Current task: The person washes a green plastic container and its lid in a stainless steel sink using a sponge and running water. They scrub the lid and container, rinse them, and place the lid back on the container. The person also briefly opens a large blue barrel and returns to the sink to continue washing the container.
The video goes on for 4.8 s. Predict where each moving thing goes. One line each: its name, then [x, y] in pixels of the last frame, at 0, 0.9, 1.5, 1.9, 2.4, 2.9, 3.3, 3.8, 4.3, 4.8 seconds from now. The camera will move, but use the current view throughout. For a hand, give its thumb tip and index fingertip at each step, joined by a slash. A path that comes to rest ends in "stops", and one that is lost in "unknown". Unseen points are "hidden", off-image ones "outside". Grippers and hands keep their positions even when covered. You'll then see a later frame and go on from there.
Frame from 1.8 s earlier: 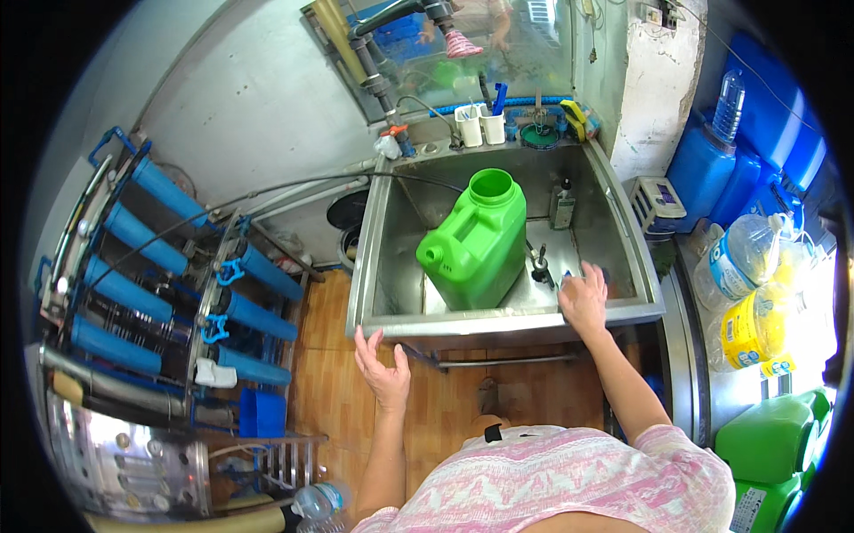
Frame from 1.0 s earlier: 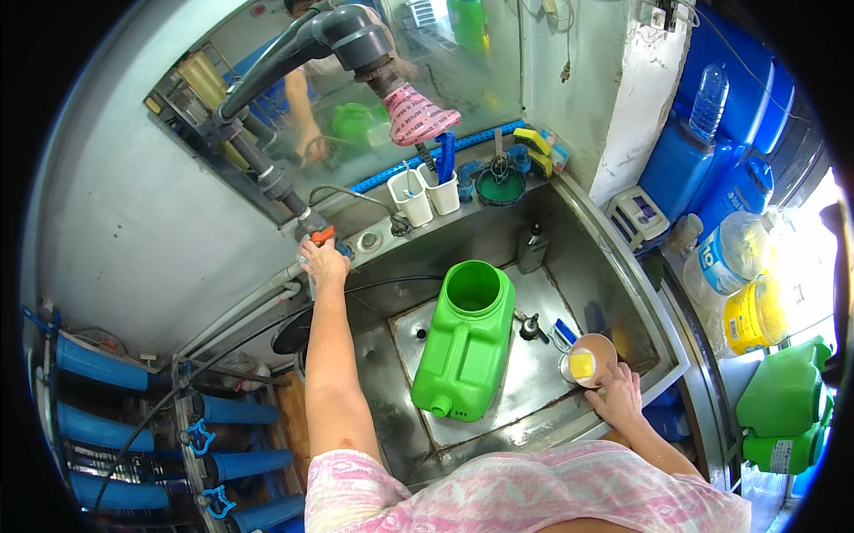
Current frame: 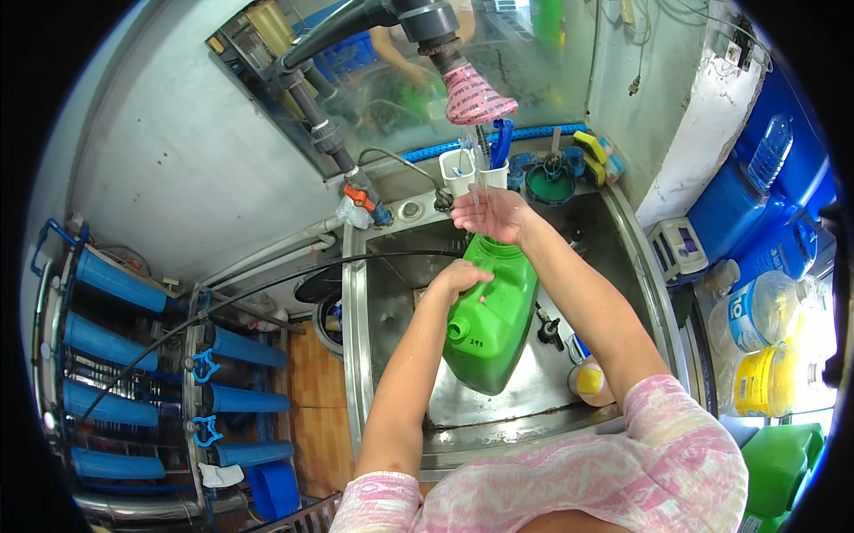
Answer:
yellow sponge: [588, 381] [588, 381] [584, 375] [552, 355] [473, 305] [449, 343] [448, 343] [492, 341] [488, 341] [494, 317]
left hand: [493, 276]/[492, 277] [373, 214]/[403, 226] [360, 196]/[355, 207] [378, 212]/[344, 214] [417, 324]/[432, 321] [412, 323]/[429, 319] [413, 323]/[430, 320] [471, 330]/[429, 292] [477, 341]/[434, 292] [481, 340]/[437, 295]
right hand: [466, 191]/[453, 214] [510, 314]/[511, 319] [586, 391]/[584, 392] [588, 399]/[582, 394] [491, 316]/[469, 299] [473, 350]/[450, 343] [471, 350]/[446, 343] [512, 375]/[485, 353] [518, 388]/[480, 351] [502, 366]/[476, 329]

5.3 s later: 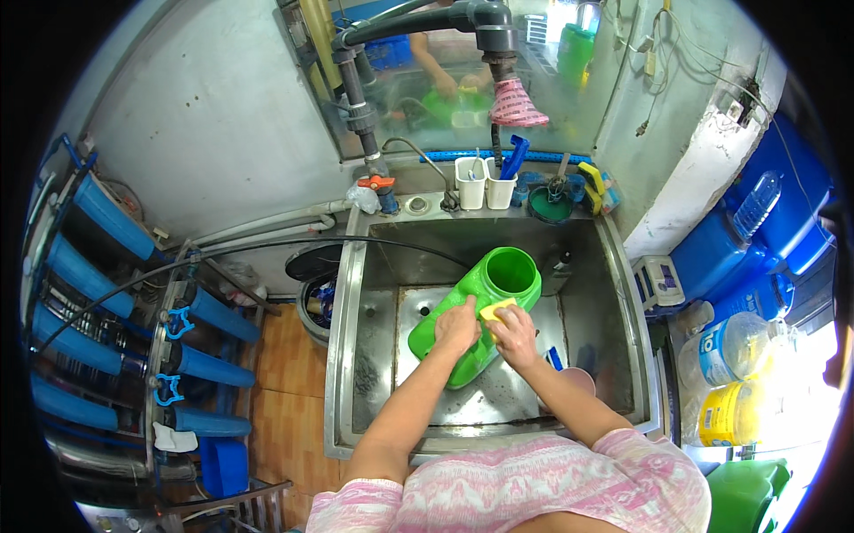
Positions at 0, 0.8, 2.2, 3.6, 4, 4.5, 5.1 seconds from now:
green plastic jerrycan: [476, 316] [457, 350] [457, 312] [438, 349] [437, 344] [440, 344] [446, 342]
yellow sponge: [498, 310] [462, 308] [524, 322] hidden [485, 304] [455, 385] [446, 270]
left hand: [470, 323]/[466, 309] [431, 336]/[436, 330] [475, 297]/[469, 301] [391, 357]/[386, 353] [387, 347]/[373, 324] [386, 346]/[377, 327] [408, 359]/[405, 354]
right hand: [500, 336]/[494, 327] [474, 315]/[433, 290] [538, 335]/[524, 323] [502, 359]/[504, 351] [478, 315]/[477, 304] [455, 404]/[448, 386] [451, 283]/[443, 272]

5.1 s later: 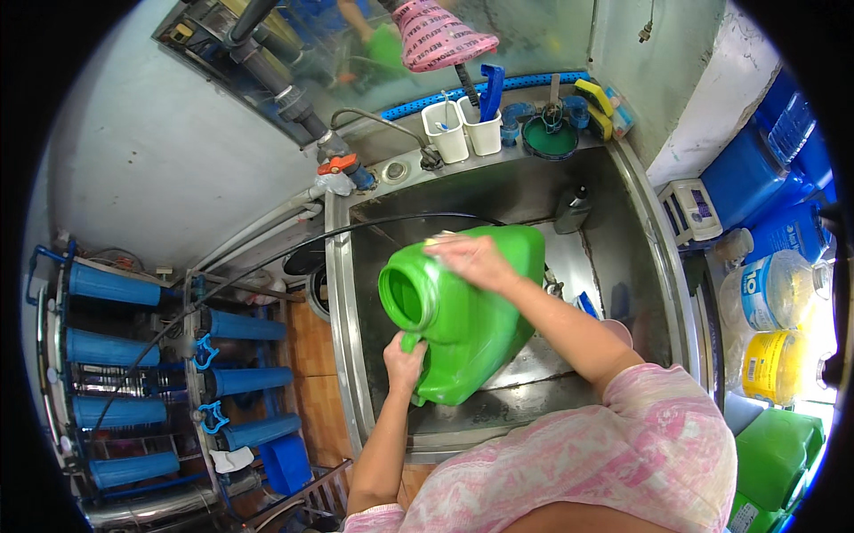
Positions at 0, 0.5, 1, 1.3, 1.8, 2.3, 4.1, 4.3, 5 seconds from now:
green plastic jerrycan: [463, 310] [469, 322] [452, 310] [453, 337] [467, 308] [466, 320] [451, 313] [452, 311] [465, 304]
yellow sponge: [439, 244] [459, 256] [465, 230] [461, 254] [490, 233] [474, 259] hidden [505, 347] [505, 227]
left hand: [422, 343]/[418, 338] [424, 363]/[417, 361] [435, 340]/[423, 338] [428, 358]/[417, 353] [443, 369]/[433, 354] [432, 374]/[424, 360] [425, 384]/[422, 375] [427, 382]/[422, 372] [470, 317]/[462, 328]
right hand: [447, 258]/[436, 246] [452, 269]/[443, 263] [463, 243]/[454, 235] [459, 259]/[449, 252] [469, 259]/[463, 255] [462, 288]/[450, 276] [526, 264]/[519, 261] [516, 322]/[505, 321] [505, 239]/[511, 224]

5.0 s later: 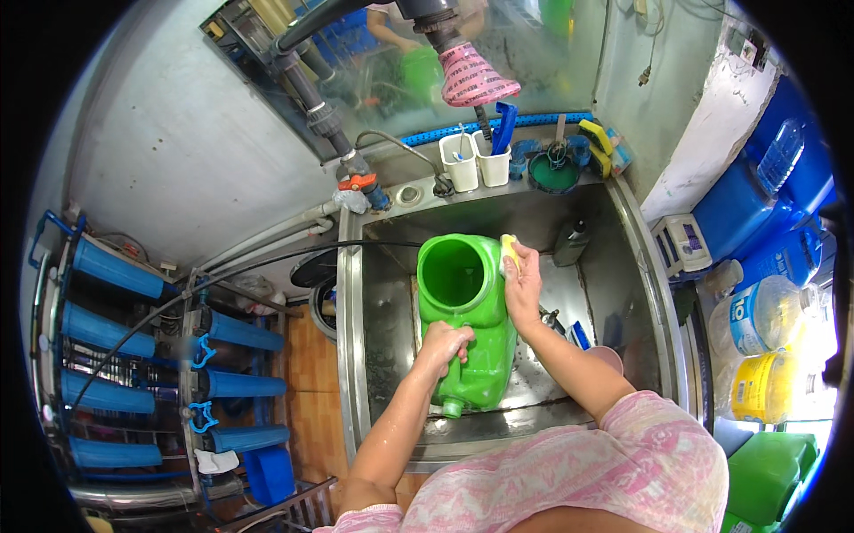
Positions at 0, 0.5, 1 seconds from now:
green plastic jerrycan: [467, 321] [481, 308] [453, 310]
yellow sponge: [508, 252] [531, 227] [500, 300]
left hand: [471, 335]/[463, 344] [471, 326]/[464, 322] [438, 305]/[451, 298]
right hand: [508, 262]/[514, 250] [539, 208]/[522, 224] [508, 294]/[495, 304]

